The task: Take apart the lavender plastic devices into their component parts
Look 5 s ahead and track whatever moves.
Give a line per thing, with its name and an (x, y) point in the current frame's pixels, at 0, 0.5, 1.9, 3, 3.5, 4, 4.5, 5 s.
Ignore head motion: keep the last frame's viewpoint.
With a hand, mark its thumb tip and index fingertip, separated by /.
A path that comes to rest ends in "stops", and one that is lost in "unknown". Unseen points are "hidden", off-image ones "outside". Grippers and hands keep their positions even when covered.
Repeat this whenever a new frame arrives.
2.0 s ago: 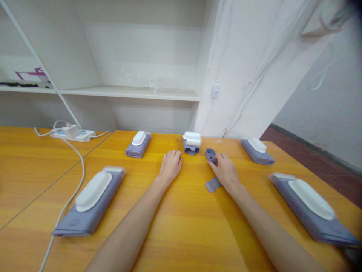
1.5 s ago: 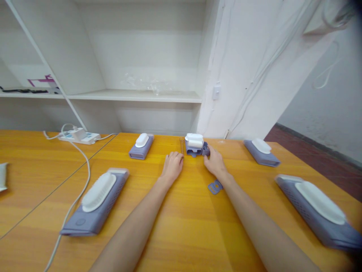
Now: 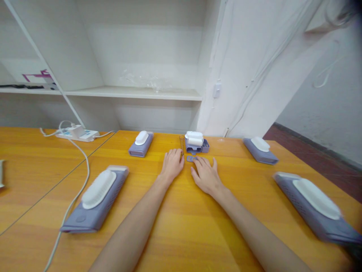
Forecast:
lavender device body: (313, 209) (313, 209) (313, 209) (313, 209) (313, 209) (290, 203) (200, 192) (189, 189)
white oval brush: (316, 198) (316, 198) (316, 198) (316, 198) (316, 198) (287, 182) (203, 182) (192, 181)
clear plastic cover: (284, 175) (284, 175) (284, 175) (284, 175) (284, 175) (274, 173) (213, 170) hidden
left hand: (182, 156)/(183, 154) (182, 156)/(182, 154) (185, 160)/(181, 165) (184, 161)/(181, 165) (184, 161)/(181, 164) (184, 161)/(182, 165) (184, 157)/(181, 164) (183, 148)/(178, 159)
right hand: (193, 168)/(192, 161) (196, 166)/(194, 158) (198, 169)/(199, 174) (199, 171)/(200, 176) (241, 173)/(242, 166) (272, 180)/(284, 180) (222, 173)/(219, 163) (202, 189)/(203, 169)

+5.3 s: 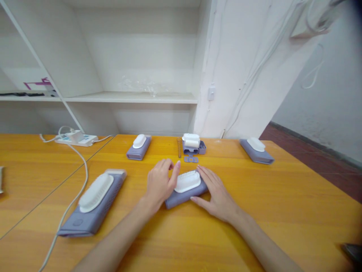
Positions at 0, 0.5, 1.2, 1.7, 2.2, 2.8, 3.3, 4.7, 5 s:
lavender device body: (186, 191) (191, 188) (191, 191) (191, 189) (191, 188) (180, 170) (183, 173) (187, 182) (188, 183)
white oval brush: (187, 181) (190, 179) (190, 183) (189, 183) (190, 182) (176, 167) (180, 169) (185, 180) (187, 181)
clear plastic cover: hidden hidden (211, 189) (211, 189) (212, 189) (218, 180) (211, 181) hidden hidden
small white roller: hidden hidden hidden hidden hidden (197, 162) (202, 167) (213, 181) (213, 179)
left hand: (179, 163)/(175, 170) (194, 193)/(183, 170) (197, 203)/(183, 172) (195, 202)/(181, 172) (195, 201)/(179, 170) (184, 180)/(167, 162) (187, 183)/(169, 163) (191, 195)/(176, 168) (192, 197)/(177, 169)
right hand: (194, 196)/(197, 169) (197, 195)/(200, 172) (197, 201)/(202, 174) (196, 201)/(202, 173) (198, 203)/(202, 173) (203, 186)/(212, 167) (203, 187)/(207, 169) (202, 194)/(216, 173) (210, 185)/(216, 170)

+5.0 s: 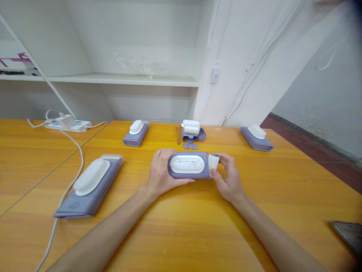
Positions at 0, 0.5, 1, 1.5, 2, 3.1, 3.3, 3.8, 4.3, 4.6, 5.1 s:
white oval brush: (187, 164) (185, 161) (189, 168) (185, 171) (185, 176) (184, 176) (183, 176) (184, 167) (185, 166) (184, 167) (181, 164)
left hand: (191, 180)/(177, 153) (190, 177)/(174, 151) (191, 185)/(178, 154) (190, 186)/(182, 158) (196, 185)/(186, 161) (189, 181)/(192, 163) (190, 182)/(192, 163) (199, 181)/(180, 149) (195, 175)/(181, 150) (193, 174)/(181, 152) (190, 169)/(177, 151)
right hand: (210, 169)/(216, 155) (211, 160)/(212, 157) (198, 185)/(209, 154) (193, 193)/(205, 161) (194, 188)/(194, 168) (190, 191)/(190, 171) (190, 189)/(190, 171) (193, 182)/(197, 163) (192, 182)/(199, 161) (189, 184)/(197, 161) (190, 184)/(195, 163)

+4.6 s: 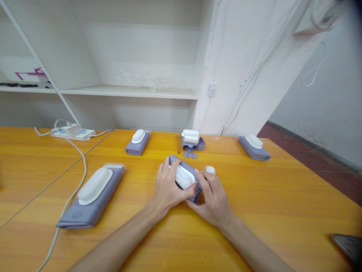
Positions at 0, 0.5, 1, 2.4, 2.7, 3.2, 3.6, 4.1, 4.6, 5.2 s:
lavender device body: (186, 176) (187, 176) (191, 185) (181, 185) (181, 183) (187, 184) (199, 176) (197, 201) (187, 174) (182, 176)
white oval brush: (184, 177) (182, 174) (182, 176) (223, 163) (220, 170) stops
lavender end cap: hidden hidden hidden hidden hidden hidden (182, 176) (192, 227) hidden hidden
left hand: (193, 184)/(181, 162) (190, 179)/(178, 161) (191, 182)/(177, 163) (190, 183)/(189, 176) (190, 184)/(187, 173) (183, 186)/(186, 173) (177, 168)/(176, 157) (196, 192)/(196, 185) (180, 168)/(182, 164) (175, 161)/(165, 153)
right hand: (189, 194)/(196, 171) (190, 194)/(195, 173) (186, 197)/(195, 170) (220, 166)/(228, 164) (220, 169)/(226, 163) (192, 191)/(197, 174) (221, 170)/(225, 161) (209, 170)/(219, 160) (192, 183)/(198, 167) (191, 192)/(191, 167)

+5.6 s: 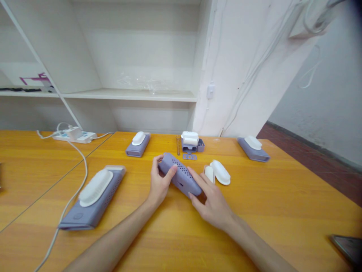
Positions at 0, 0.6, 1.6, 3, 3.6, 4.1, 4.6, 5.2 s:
lavender device body: (181, 175) (180, 176) (176, 180) (177, 181) (177, 181) (176, 180) (175, 179) (171, 176)
left hand: (175, 165)/(166, 159) (174, 165)/(164, 160) (170, 164)/(165, 165) (171, 169)/(161, 161) (170, 166)/(163, 162) (168, 164)/(163, 162) (168, 163)/(164, 162) (162, 159)/(158, 161)
right hand: (193, 194)/(189, 169) (195, 193)/(187, 169) (187, 201)/(183, 173) (191, 200)/(193, 198) (184, 204)/(190, 200) (184, 201)/(190, 198) (181, 201)/(188, 199) (182, 202)/(186, 198)

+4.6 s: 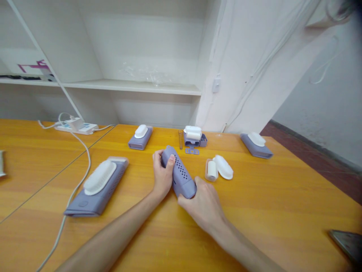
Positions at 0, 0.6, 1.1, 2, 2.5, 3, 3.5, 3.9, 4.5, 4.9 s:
lavender device body: (179, 172) (175, 169) (166, 160) (173, 166) (177, 170) (178, 169) (177, 163) stops
lavender end cap: (188, 190) (188, 188) (192, 185) (222, 163) (212, 167) (212, 167) (204, 173) (201, 178) (198, 179) (207, 176)
metal spring with lavender plate: hidden hidden (184, 177) (225, 133) (213, 137) (218, 136) (182, 201) (182, 214) (182, 218) (206, 235)
left hand: (172, 155)/(168, 154) (166, 151)/(161, 153) (154, 148)/(154, 152) unknown
right hand: (184, 193)/(191, 191) (185, 194)/(189, 190) (191, 192)/(194, 176) (222, 165)/(230, 158) (209, 170)/(219, 162) (209, 170)/(219, 158) (203, 180)/(204, 165) (203, 181)/(199, 168) (197, 182)/(197, 169) (202, 178)/(203, 167)

